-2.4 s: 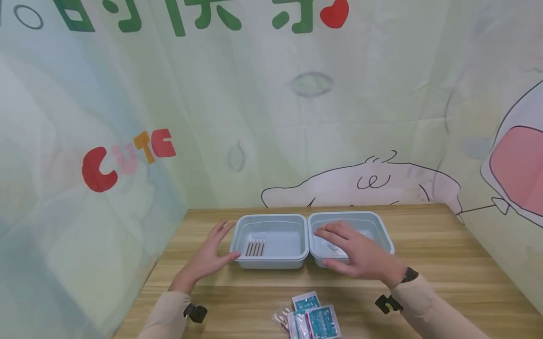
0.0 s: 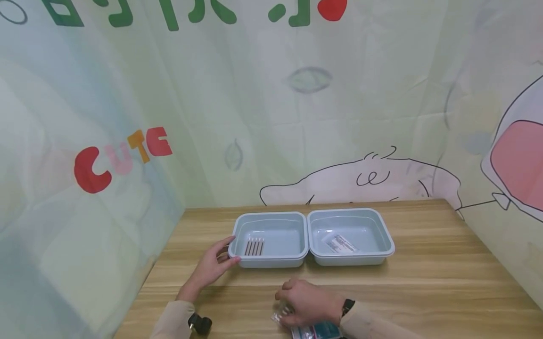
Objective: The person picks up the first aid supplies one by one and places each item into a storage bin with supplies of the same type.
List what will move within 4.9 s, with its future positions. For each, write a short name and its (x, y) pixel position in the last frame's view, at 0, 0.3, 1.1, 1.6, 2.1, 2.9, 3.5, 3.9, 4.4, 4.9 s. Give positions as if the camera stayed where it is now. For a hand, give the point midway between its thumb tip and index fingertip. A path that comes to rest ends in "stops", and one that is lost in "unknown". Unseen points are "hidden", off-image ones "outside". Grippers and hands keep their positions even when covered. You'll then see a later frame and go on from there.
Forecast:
clear pack of brown cotton swabs: (283, 315) (283, 317) (288, 311) (283, 297) (285, 280) (286, 268) (288, 259) (289, 255) (289, 246) (288, 240)
clear pack of brown cotton swabs: hidden hidden (324, 285) (321, 288) (317, 294) stops
teal wipe packet with white border: hidden hidden (346, 300) hidden hidden (347, 314) stops
teal wipe packet with white border: (327, 331) (330, 332) (341, 332) (347, 331) stops
shiny white and teal wipe packet: (304, 332) (308, 334) (325, 331) (327, 326) stops
right hand: (269, 309) (273, 317) (279, 311) (268, 298) (267, 283) (269, 269) (272, 259) (273, 256) (273, 247) (273, 241)

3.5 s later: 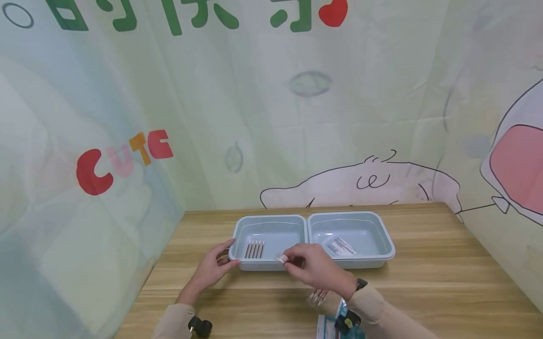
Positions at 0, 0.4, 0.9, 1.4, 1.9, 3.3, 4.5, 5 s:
clear pack of brown cotton swabs: (288, 261) (290, 257) (290, 248) (289, 242) (291, 234) (288, 231) (281, 256) (281, 256)
right hand: (272, 262) (273, 259) (273, 249) (274, 243) (275, 234) (274, 230) (281, 232) (285, 234)

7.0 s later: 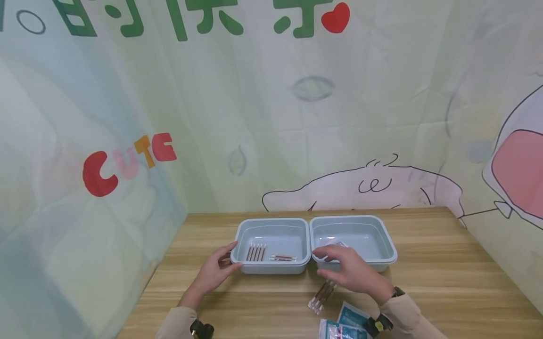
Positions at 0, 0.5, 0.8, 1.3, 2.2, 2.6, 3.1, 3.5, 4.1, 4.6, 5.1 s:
clear pack of brown cotton swabs: (323, 297) (323, 297) (323, 297) (323, 297) (321, 296) (321, 295) (323, 295) (323, 296) (322, 294) (317, 293) (314, 289)
right hand: (303, 261) (304, 270) (304, 274) (305, 280) (306, 284) (307, 289) (312, 293) (311, 295) (312, 295) (307, 293) (305, 290)

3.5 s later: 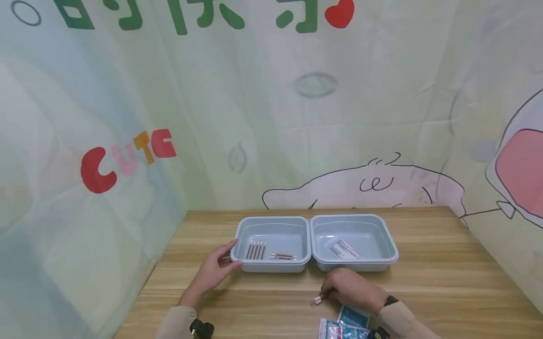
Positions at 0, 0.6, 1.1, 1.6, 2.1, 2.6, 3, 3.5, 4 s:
clear pack of brown cotton swabs: (324, 296) (322, 294) (317, 292) (315, 288) (314, 283) (312, 280) (310, 277) (310, 267) (306, 261)
right hand: (312, 294) (312, 294) (308, 293) (306, 289) (304, 283) (303, 281) (301, 278) (299, 268) (296, 262)

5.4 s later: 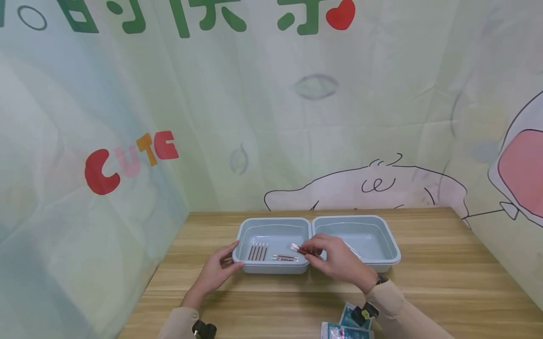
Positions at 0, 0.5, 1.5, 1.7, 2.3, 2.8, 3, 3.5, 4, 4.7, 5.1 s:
clear pack of brown cotton swabs: (302, 250) (300, 248) (298, 245) (296, 244) (295, 242) (292, 242) (292, 242) (290, 244) (288, 257) stops
right hand: (291, 252) (289, 249) (286, 246) (285, 245) (284, 244) (282, 244) (282, 244) (279, 245) (280, 244) (284, 244) (293, 238)

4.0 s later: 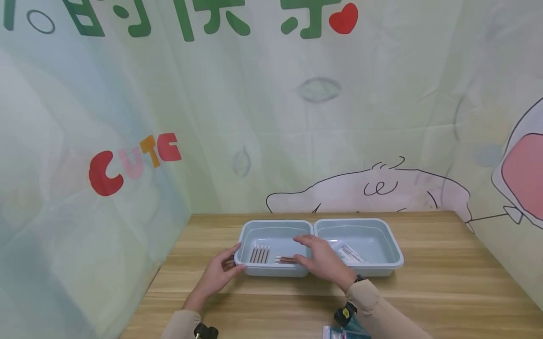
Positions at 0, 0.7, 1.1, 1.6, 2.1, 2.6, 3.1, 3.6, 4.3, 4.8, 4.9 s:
right hand: (283, 246) (287, 246) (295, 240) (310, 233) (327, 229) (342, 228) (356, 228) (367, 229) (376, 232) (380, 234) (380, 235)

